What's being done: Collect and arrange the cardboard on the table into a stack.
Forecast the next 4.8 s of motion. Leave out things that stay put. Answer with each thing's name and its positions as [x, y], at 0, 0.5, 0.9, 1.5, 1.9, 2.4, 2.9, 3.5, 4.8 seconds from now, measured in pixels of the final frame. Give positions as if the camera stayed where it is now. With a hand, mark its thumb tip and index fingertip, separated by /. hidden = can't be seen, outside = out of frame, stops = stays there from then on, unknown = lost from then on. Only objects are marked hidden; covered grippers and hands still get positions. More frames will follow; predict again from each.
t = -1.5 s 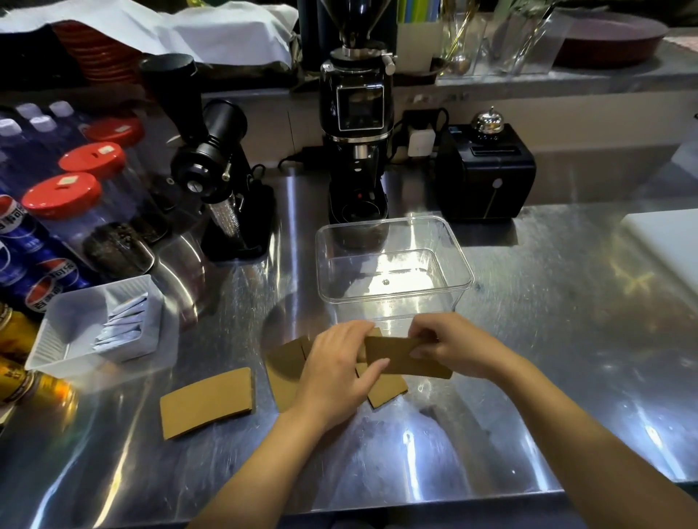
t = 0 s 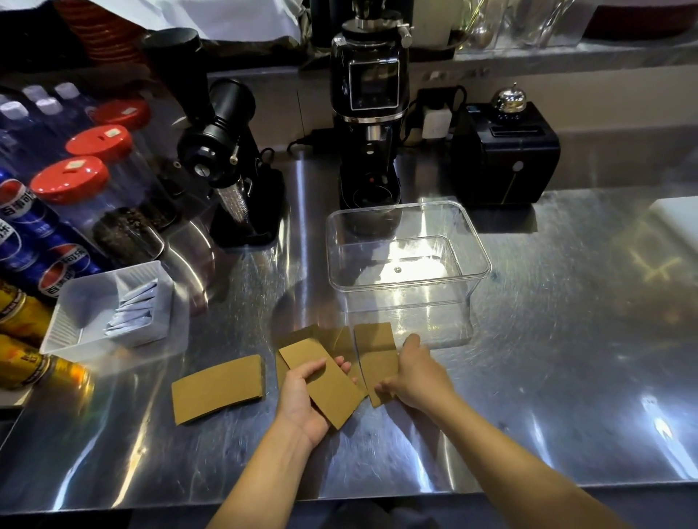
brown cardboard sleeve: [376, 361] [367, 373] [384, 354] [326, 372] [275, 377] [239, 397] [246, 383] hidden hidden
brown cardboard sleeve: [339, 349] [339, 349] [339, 349] [339, 349] [339, 349] [292, 361] [274, 343] [160, 377] [71, 393]
brown cardboard sleeve: hidden hidden hidden hidden [279, 353] [279, 353] [279, 353] hidden [277, 335]
left hand: [333, 361]/[343, 360] [323, 358]/[332, 355] [318, 352]/[327, 349] [338, 352]/[355, 345] [289, 342]/[311, 343] [264, 357]/[282, 356] [275, 346]/[296, 347] [282, 360]/[301, 346] [254, 360]/[263, 354]
right hand: [374, 384]/[404, 352] [370, 400]/[399, 360] [389, 365]/[398, 360] [337, 373]/[343, 360] [353, 358]/[367, 352] [313, 389]/[347, 353] [345, 347]/[349, 352] [289, 383]/[302, 374] [316, 330]/[337, 339]

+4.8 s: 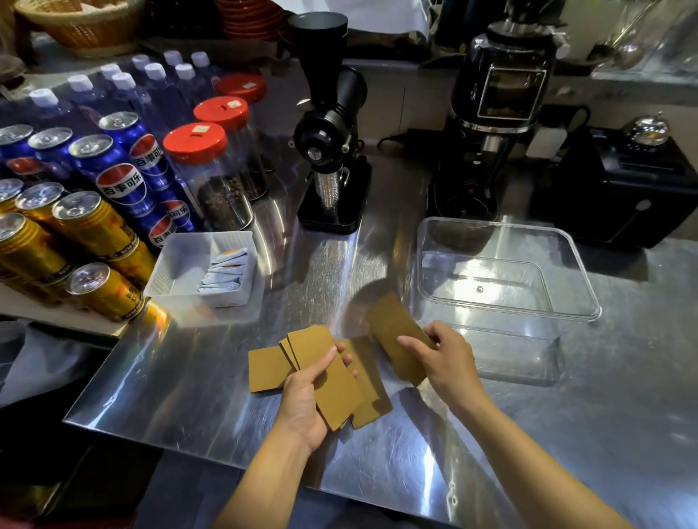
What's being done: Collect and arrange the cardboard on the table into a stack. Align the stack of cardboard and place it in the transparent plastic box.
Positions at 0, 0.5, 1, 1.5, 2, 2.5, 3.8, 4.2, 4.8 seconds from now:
brown cardboard sleeve: [398, 338] [327, 360] [280, 373] [282, 363] [305, 356] hidden hidden hidden hidden
brown cardboard sleeve: [368, 382] [368, 382] [368, 382] [354, 363] [382, 340] [343, 353] hidden hidden hidden
left hand: [339, 351]/[347, 347] [325, 344]/[347, 343] [300, 355]/[317, 344] [295, 348]/[311, 338] [310, 338]/[327, 334] [347, 341]/[370, 342] [405, 327]/[409, 343] [409, 331]/[419, 346] [411, 330]/[427, 327]
right hand: [398, 335]/[421, 349] [341, 356]/[356, 372] [330, 357]/[353, 365] [345, 390]/[380, 359] [396, 332]/[403, 340] [354, 345]/[365, 349] [440, 360]/[450, 340] [465, 336]/[454, 336] [473, 339]/[466, 334]

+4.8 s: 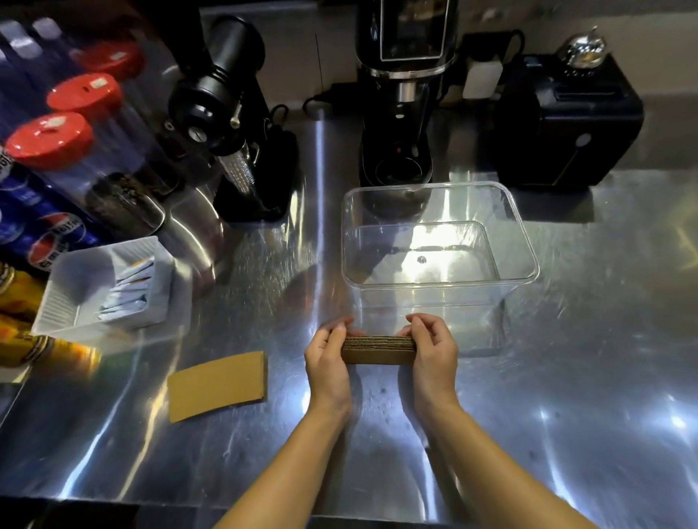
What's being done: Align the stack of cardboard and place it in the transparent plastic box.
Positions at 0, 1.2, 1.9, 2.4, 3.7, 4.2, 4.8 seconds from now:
brown cardboard sleeve: [378, 350] [382, 361] [372, 361] [268, 362] [223, 382] [225, 379] [235, 375]
small pile of brown cardboard sleeves: [217, 385] [217, 385] [217, 385] [217, 385] [234, 378] hidden hidden
left hand: [342, 323]/[359, 318] [355, 369]/[354, 357] [336, 371]/[337, 352] [228, 371]/[218, 349] [208, 391]/[205, 373] [208, 398]/[193, 350] [194, 352]/[211, 353]
right hand: [411, 320]/[402, 317] [404, 375]/[406, 360] [406, 359]/[404, 348] [303, 362]/[302, 354] [229, 391]/[244, 379] [240, 394]/[249, 344] [272, 336]/[261, 354]

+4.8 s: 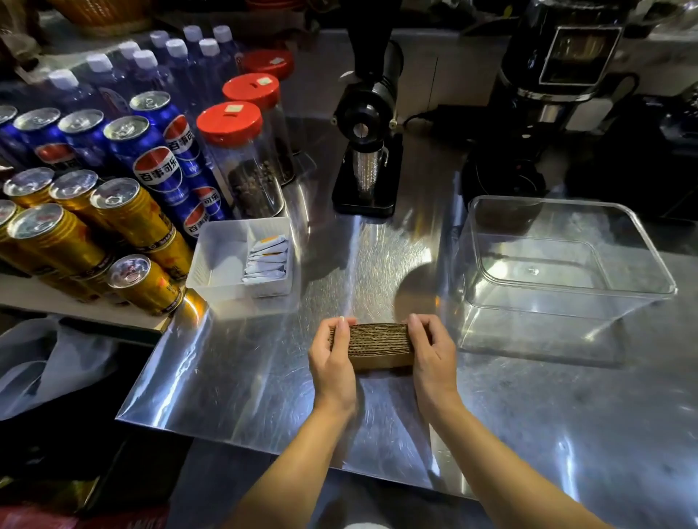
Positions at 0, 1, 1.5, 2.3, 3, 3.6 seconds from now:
brown cardboard sleeve: [377, 346] [380, 359] [380, 358] [386, 355] [543, 214] [542, 235]
left hand: [343, 319]/[359, 322] [352, 359]/[344, 332] [369, 380]/[354, 343] [362, 371]/[356, 342] [507, 227]/[501, 186] [523, 225]/[509, 228]
right hand: [409, 316]/[400, 330] [421, 325]/[412, 347] [419, 326]/[411, 347] [420, 370]/[419, 338] [588, 234]/[610, 202] [576, 235]/[586, 233]

